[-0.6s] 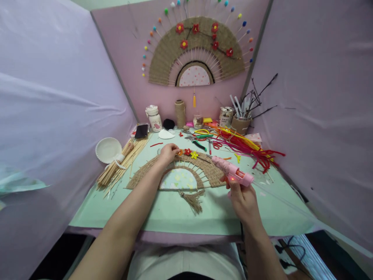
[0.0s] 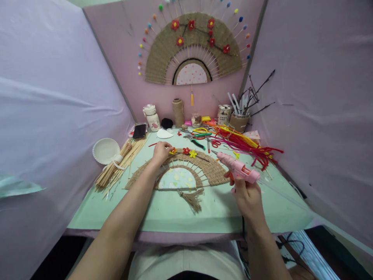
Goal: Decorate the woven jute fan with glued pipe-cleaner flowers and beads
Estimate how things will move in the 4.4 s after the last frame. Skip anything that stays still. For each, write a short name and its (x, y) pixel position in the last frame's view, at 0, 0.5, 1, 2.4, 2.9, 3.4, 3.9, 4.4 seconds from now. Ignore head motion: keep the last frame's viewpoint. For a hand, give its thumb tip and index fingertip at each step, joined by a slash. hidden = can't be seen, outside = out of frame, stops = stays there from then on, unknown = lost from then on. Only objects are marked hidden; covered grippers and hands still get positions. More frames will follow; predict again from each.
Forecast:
pink hot glue gun: (240, 170) (249, 166) (246, 168) (243, 168) (243, 168) (244, 168) (246, 168) (251, 164)
right hand: (235, 173)/(225, 175) (249, 168)/(235, 173) (244, 169)/(232, 174) (243, 170)/(231, 176) (242, 170)/(230, 174) (243, 170)/(230, 175) (243, 169)/(231, 174) (250, 166)/(237, 171)

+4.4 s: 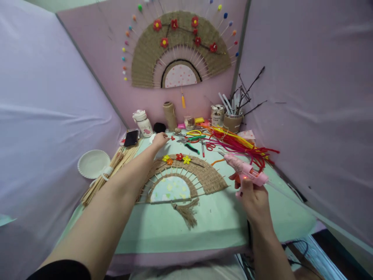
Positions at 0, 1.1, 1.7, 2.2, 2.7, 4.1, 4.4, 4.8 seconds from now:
pink hot glue gun: (246, 172) (241, 180) (239, 191) stops
red pipe-cleaner flower: (173, 138) (159, 173) (179, 209) (182, 212) (181, 211) (175, 213) (179, 219) (180, 227)
left hand: (170, 138)/(169, 138) (160, 173)/(158, 171) (176, 216)/(177, 206) (182, 215)/(181, 209) (181, 214)/(180, 208) (175, 216)/(173, 211) (179, 222)/(177, 216) (180, 231)/(178, 225)
right hand: (245, 174)/(233, 179) (242, 183)/(249, 180) (188, 204)/(184, 199) (187, 208)/(182, 211) (187, 208)/(182, 210) (184, 213)/(181, 209) (184, 217)/(179, 218) (182, 223)/(181, 229)

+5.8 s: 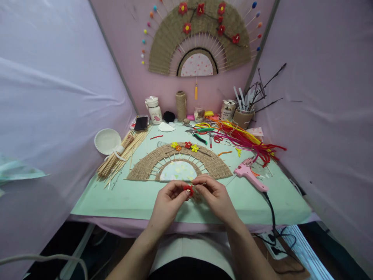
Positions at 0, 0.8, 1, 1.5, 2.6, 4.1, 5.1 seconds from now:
pink hot glue gun: (247, 173) (247, 173) (247, 173) (247, 173) (246, 173) (199, 187) (197, 188)
red pipe-cleaner flower: (189, 191) (190, 191) (190, 191) (190, 190) (169, 173) (162, 177) (161, 178)
left hand: (191, 190)/(189, 188) (190, 191)/(190, 189) (192, 192)/(192, 189) (193, 189)/(192, 187) (170, 170)/(167, 170) (168, 176)/(165, 175) (166, 176)/(164, 175)
right hand: (196, 185)/(192, 185) (196, 190)/(190, 192) (195, 191)/(190, 192) (194, 188)/(193, 195) (246, 176)/(253, 174) (207, 196)/(200, 208) (202, 196)/(198, 208)

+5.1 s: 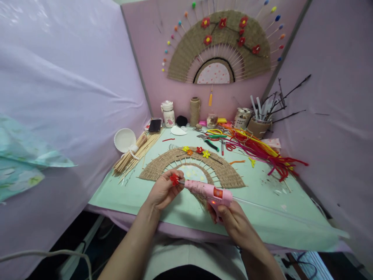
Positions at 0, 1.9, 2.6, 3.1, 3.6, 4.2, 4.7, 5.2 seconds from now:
pink hot glue gun: (212, 194) (235, 182) stops
red pipe-cleaner flower: (175, 180) (176, 154) stops
left hand: (180, 178)/(177, 177) (176, 154)/(172, 156) (176, 154)/(178, 154) (176, 155)/(177, 152) (176, 155)/(178, 155) stops
right hand: (216, 202)/(209, 215) (237, 190)/(223, 199) (237, 190)/(222, 197) (237, 189)/(222, 197) (237, 189)/(222, 197) (234, 190)/(223, 198) (234, 190)/(223, 197) (237, 190)/(224, 197)

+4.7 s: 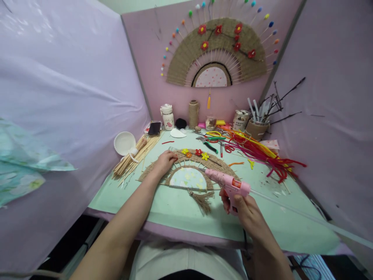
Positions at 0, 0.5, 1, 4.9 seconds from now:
left hand: (176, 158)/(178, 159) (176, 157)/(178, 158) (174, 152)/(175, 151) (222, 127)/(222, 129)
right hand: (232, 192)/(222, 199) (234, 192)/(222, 199) (244, 187)/(229, 194) unknown

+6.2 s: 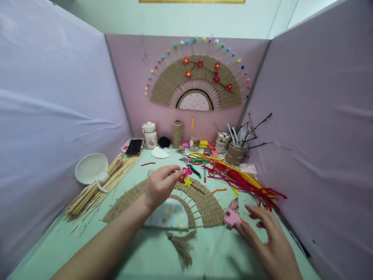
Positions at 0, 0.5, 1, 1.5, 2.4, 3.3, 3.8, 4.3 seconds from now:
pink hot glue gun: (233, 217) outside stops
magenta pipe-cleaner flower: (186, 172) (165, 196) (162, 189) (164, 188) (163, 190) (165, 190) (143, 177) (149, 172)
left hand: (179, 175)/(185, 173) (157, 197)/(161, 190) (159, 190)/(163, 189) (163, 193)/(164, 190) (163, 191)/(162, 188) (166, 195)/(164, 192) (141, 178)/(139, 176) (148, 174)/(145, 172)
right hand: (240, 220)/(242, 209) (165, 196)/(168, 199) (164, 188)/(163, 193) (164, 191)/(163, 193) (166, 191)/(165, 193) (166, 192)/(168, 193) (174, 189)/(173, 190) (198, 199)/(198, 198)

